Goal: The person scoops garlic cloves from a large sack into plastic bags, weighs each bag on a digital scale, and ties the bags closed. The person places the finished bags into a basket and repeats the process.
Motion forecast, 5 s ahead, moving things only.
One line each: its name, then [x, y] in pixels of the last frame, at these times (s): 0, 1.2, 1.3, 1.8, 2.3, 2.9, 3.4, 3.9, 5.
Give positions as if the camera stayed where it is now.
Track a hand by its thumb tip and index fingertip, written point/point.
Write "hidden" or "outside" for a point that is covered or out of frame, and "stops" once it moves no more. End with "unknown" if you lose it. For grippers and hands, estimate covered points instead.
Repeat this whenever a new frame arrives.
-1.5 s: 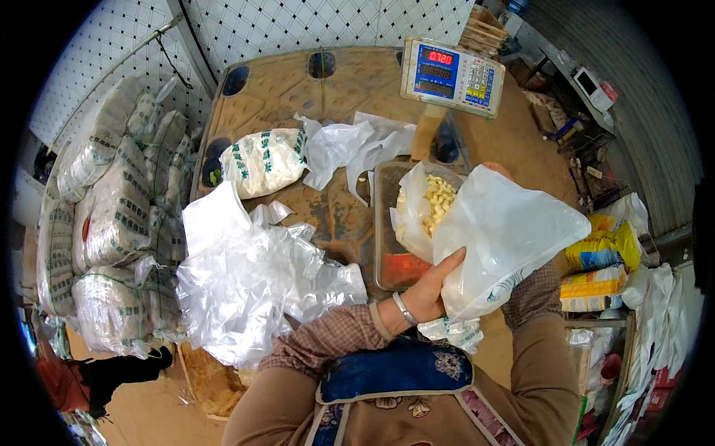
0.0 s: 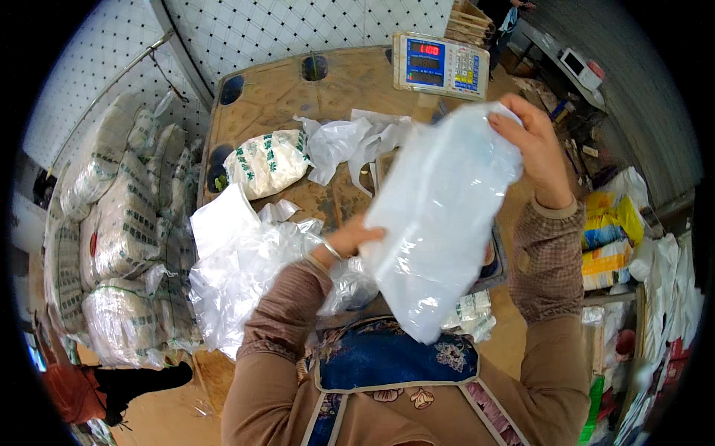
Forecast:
clear bag of garlic cloves: [440, 195] [440, 195] [440, 195] [440, 195] [440, 195] [440, 195] [440, 195] [442, 201] [477, 205]
white plastic garlic pouch: [441, 217] [357, 215] [362, 215] [350, 226] [366, 207] stops
handful of garlic cloves: hidden [433, 153] [390, 141] hidden hidden hidden hidden hidden hidden
left hand: [386, 232]/[387, 215] [358, 171]/[347, 171] [355, 172]/[347, 172] [336, 181]/[336, 180] [312, 319]/[318, 315] [269, 362]/[269, 360] [257, 360]/[261, 359] [265, 346]/[269, 346] [419, 136]/[419, 124]
right hand: [493, 120]/[490, 122] [422, 157]/[424, 156] [380, 147]/[382, 147] [343, 184]/[341, 182] [431, 195]/[438, 186] [365, 174]/[363, 168] [349, 193]/[345, 185] [467, 173]/[474, 160] [553, 178]/[559, 179]

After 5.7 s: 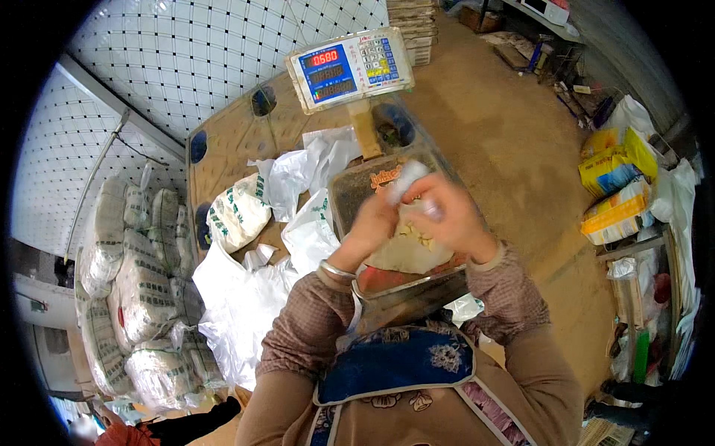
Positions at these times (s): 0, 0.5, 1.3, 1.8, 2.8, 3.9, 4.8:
left hand: [403, 218]/[406, 210] [402, 200]/[410, 207] [379, 268]/[372, 267] [405, 237]/[386, 209] [388, 243]/[398, 241] [398, 216]/[400, 208] [400, 244]/[398, 228]
right hand: [419, 201]/[424, 187] [414, 207]/[417, 203] [430, 183]/[437, 189] [416, 188]/[413, 192] [416, 168]/[420, 173] [396, 193]/[399, 205] [409, 171]/[413, 175]

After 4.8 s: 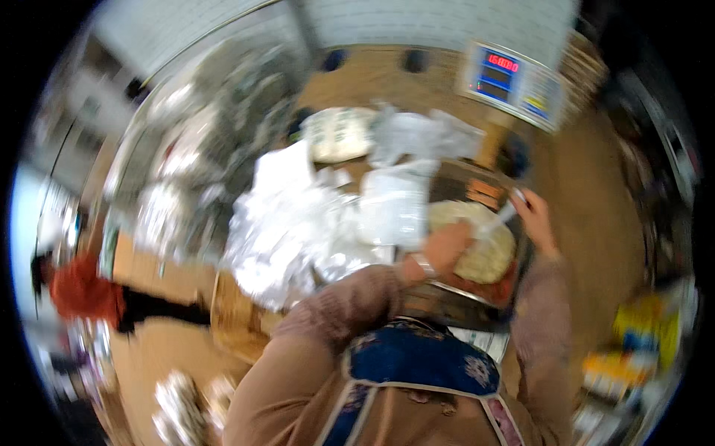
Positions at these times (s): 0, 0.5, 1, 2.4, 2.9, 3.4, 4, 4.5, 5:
clear bag of garlic cloves: [474, 242] [397, 305] [260, 332] [274, 322] stops
white plastic garlic pouch: [397, 204] [397, 204] [387, 203] [371, 211] stops
empty translucent plastic bag: [402, 136] [402, 136] [402, 136] [347, 173] [355, 223] [342, 229] [326, 259] [388, 191] [451, 195]
left hand: [465, 248]/[473, 234] [192, 302]/[219, 324] [225, 334]/[221, 332] [292, 226]/[308, 225] [291, 237]/[303, 231] [283, 258]/[282, 242] [313, 235]/[312, 230] [317, 194]/[312, 189] [407, 147]/[427, 132]
right hand: [514, 196]/[513, 202] [477, 151]/[475, 164] [385, 158]/[389, 164] [341, 197]/[351, 196] [340, 212]/[339, 213] [359, 196]/[352, 201] [313, 221]/[317, 229] [423, 199]/[427, 185] [523, 211]/[528, 195]

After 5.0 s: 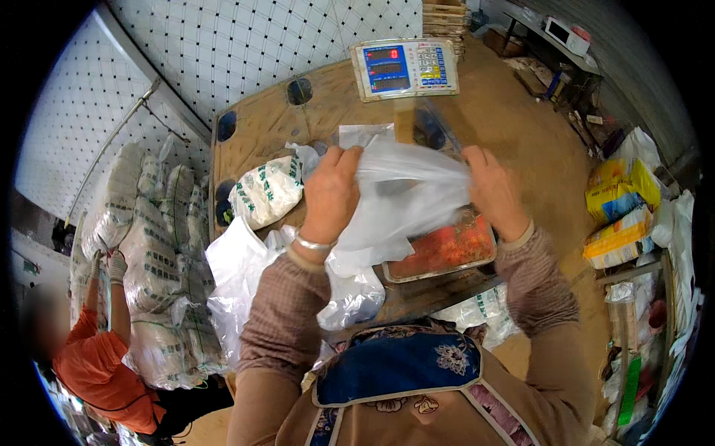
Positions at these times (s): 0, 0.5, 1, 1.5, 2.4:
empty translucent plastic bag: [404, 195] [462, 221] [437, 182] [430, 188] hidden
left hand: [348, 175]/[359, 152] [384, 201]/[404, 188] [384, 185]/[364, 171] [404, 324]/[399, 312] [316, 384]/[308, 379]
right hand: [473, 174]/[471, 159] [505, 191]/[496, 181] [490, 176]/[496, 161] [483, 206]/[490, 184] [383, 387]/[388, 382]

